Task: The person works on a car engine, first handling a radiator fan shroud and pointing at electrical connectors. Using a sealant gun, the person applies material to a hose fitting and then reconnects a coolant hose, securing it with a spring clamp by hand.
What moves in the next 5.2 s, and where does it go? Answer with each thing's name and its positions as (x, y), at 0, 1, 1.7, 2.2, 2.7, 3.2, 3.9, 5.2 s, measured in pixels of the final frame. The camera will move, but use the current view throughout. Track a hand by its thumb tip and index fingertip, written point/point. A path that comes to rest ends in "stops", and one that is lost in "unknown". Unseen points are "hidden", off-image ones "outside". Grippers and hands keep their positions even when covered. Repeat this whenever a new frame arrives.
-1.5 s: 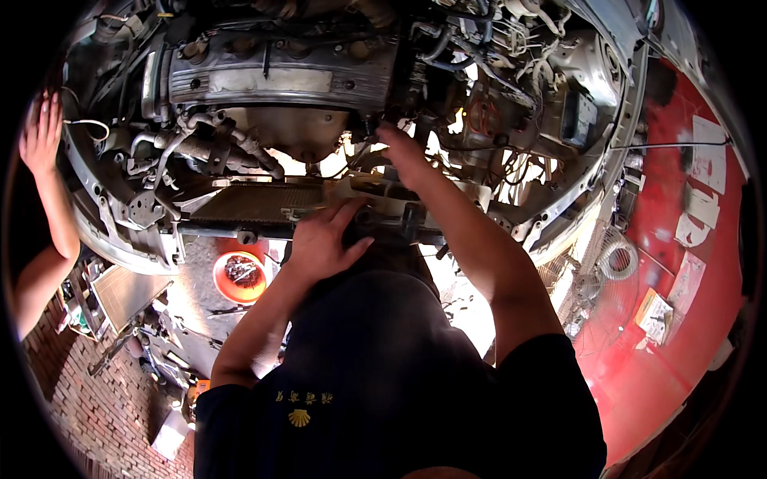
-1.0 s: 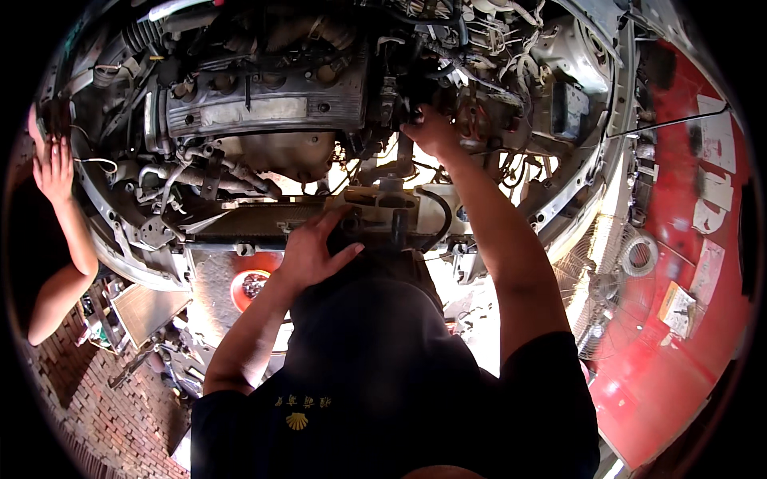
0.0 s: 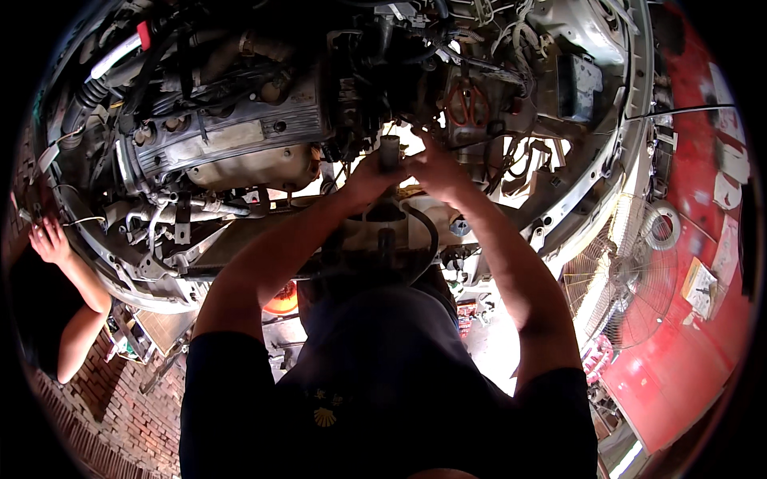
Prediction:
radiator with fan shroud: (342, 243) (342, 243) (342, 243) (342, 243) (330, 242) (321, 241) (324, 234) (333, 235)
black rubber radiator hose: (389, 156) (395, 164) (395, 160) (396, 158) (377, 152) (380, 149) (378, 142) (380, 156)
left hand: (407, 176)/(405, 160) (412, 178)/(405, 163) (411, 177)/(401, 161) (400, 193)/(403, 171) (347, 218)/(352, 205) (305, 247)/(300, 236) (308, 244)/(300, 234) (371, 196)/(368, 179)
right hand: (405, 167)/(415, 133) (403, 157)/(404, 161) (419, 178)/(406, 140) (382, 169)/(403, 167) (363, 156)/(391, 159) (366, 149)/(382, 156) (362, 143)/(379, 152) (374, 185)/(386, 173)

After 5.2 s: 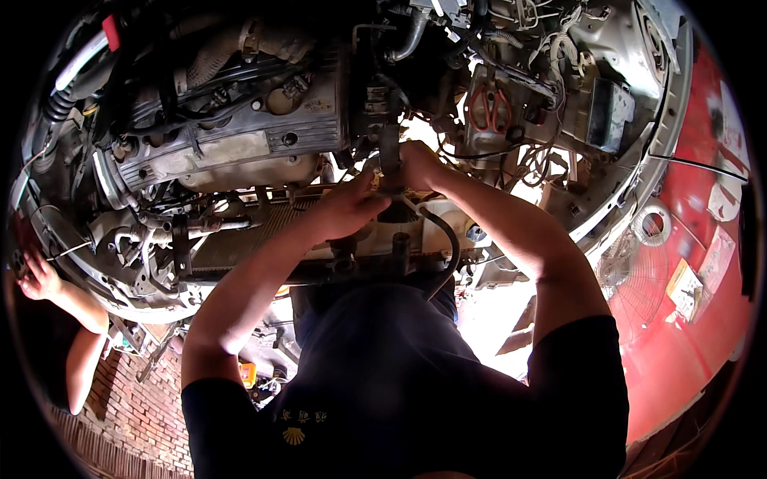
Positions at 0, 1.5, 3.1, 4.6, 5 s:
radiator with fan shroud: (342, 243) (299, 249) (357, 271) (331, 247) (331, 247)
curved coolant hose with spring clamps: hidden hidden hidden (275, 31) (402, 290)
left hand: (384, 204)/(379, 181) (333, 209)/(341, 187) outside (243, 330)/(241, 306) (343, 314)/(339, 255)
right hand: (382, 183)/(394, 170) (456, 176)/(458, 156) (467, 269)/(495, 252) (318, 63)/outside (444, 337)/(415, 291)

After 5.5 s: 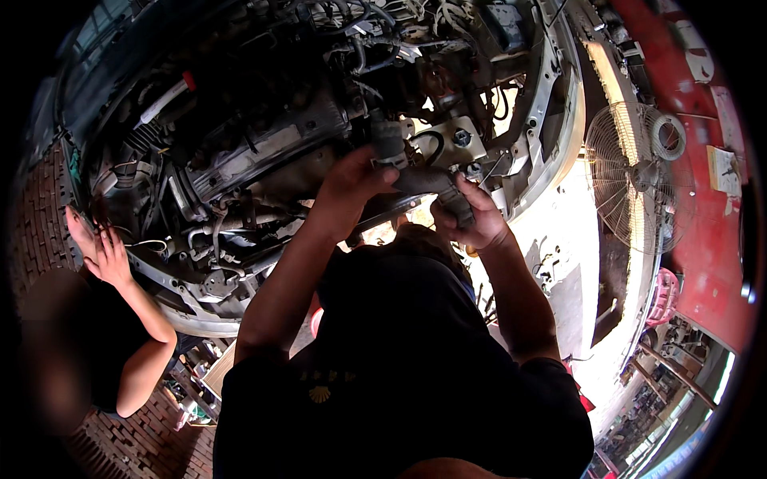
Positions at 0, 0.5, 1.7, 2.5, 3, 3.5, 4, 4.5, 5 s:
curved coolant hose with spring clamps: (416, 178) (392, 138) (372, 153) (375, 143) (380, 157) (381, 156) (383, 158) (385, 163) (378, 161)
left hand: (393, 169)/(392, 151) (369, 143)/(367, 138) (345, 172)/(337, 165) (352, 153)/(354, 150) (372, 161)/(376, 169) (373, 158)/(379, 164) (376, 159)/(383, 166) (379, 168)/(381, 170) (371, 162)/(375, 167)
right hand: (459, 169)/(425, 187) (382, 166)/(388, 143) (395, 149)/(394, 123) (398, 153)/(396, 135) (386, 151)/(397, 146) (389, 161)/(396, 147) (389, 166)/(399, 159) (387, 170)/(398, 164) (378, 170)/(391, 163)

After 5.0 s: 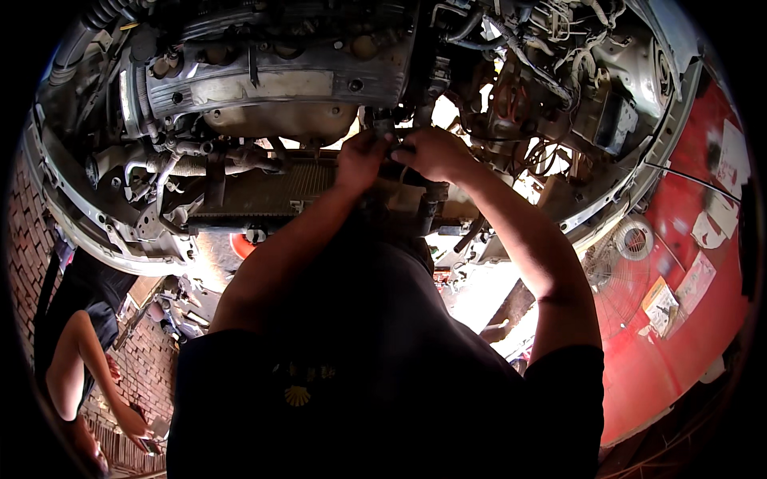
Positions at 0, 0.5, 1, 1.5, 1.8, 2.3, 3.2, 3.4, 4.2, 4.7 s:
left hand: (388, 136)/(387, 140) (389, 127)/(386, 137) (381, 124)/(381, 128) (385, 232)/(358, 178) (386, 237)/(362, 183) (377, 229)/(356, 175) (343, 167)/(353, 148) (332, 175)/(340, 156) (322, 178)/(328, 158) (330, 188)/(336, 165)
right hand: (393, 155)/(408, 149) (393, 148)/(406, 139) (391, 148)/(407, 136) (400, 151)/(407, 132) (396, 149)/(405, 125) (485, 175)/(482, 167) (531, 322)/(501, 312) (581, 436)/(551, 415) outside/(526, 472) outside/(523, 476)

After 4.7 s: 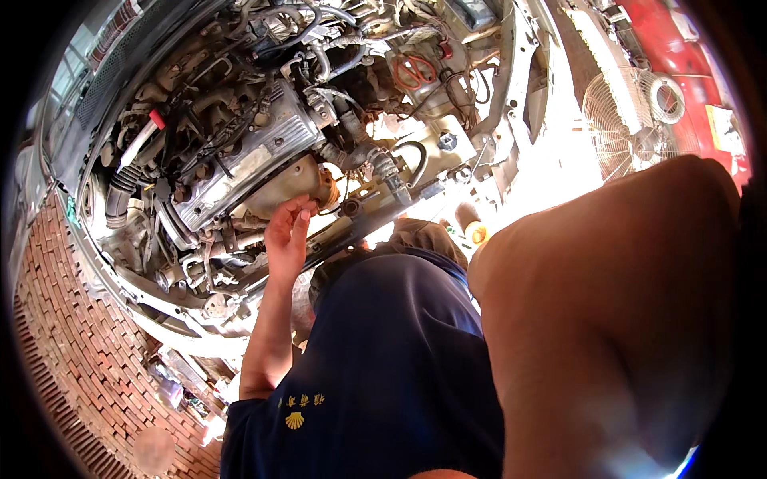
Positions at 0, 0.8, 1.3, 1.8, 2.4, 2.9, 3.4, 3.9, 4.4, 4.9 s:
sealant gun with white tube and red collar: (147, 131) (146, 135) (139, 131) (329, 147) (473, 161) (464, 208) (463, 208) (463, 203) stops
left hand: (303, 212)/(304, 199) (141, 140)/(130, 135) (146, 134)/(146, 108) (319, 162)/(332, 132) (421, 236)/(417, 204) (452, 200)/(464, 196) (451, 194)/(468, 199) (448, 190)/(470, 197) (449, 190)/(473, 199) (456, 187)/(479, 194)

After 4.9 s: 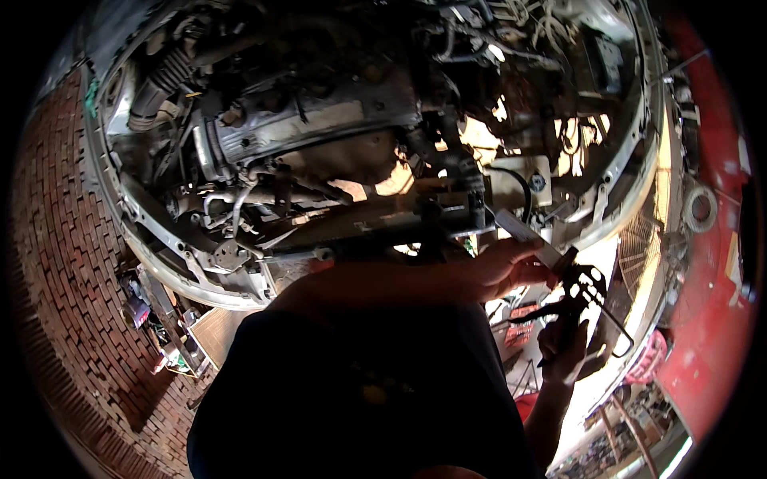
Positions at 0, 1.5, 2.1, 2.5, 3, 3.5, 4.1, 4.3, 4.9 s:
sealant gun with white tube and red collar: (549, 255) (218, 30) stops
left hand: (542, 238)/(555, 252) (432, 181)/(448, 164) (462, 167)/(473, 152) (462, 162)/(474, 151) (440, 157)/(446, 133) (402, 199)/(404, 185) stops
right hand: (587, 317)/(560, 310) (486, 248)/(482, 228) (455, 231)/(482, 194) (462, 231)/(477, 193) (468, 228)/(485, 197) (481, 208)/(483, 200) (479, 200)/(486, 195) (483, 196)/(489, 197) (487, 201)/(490, 192)

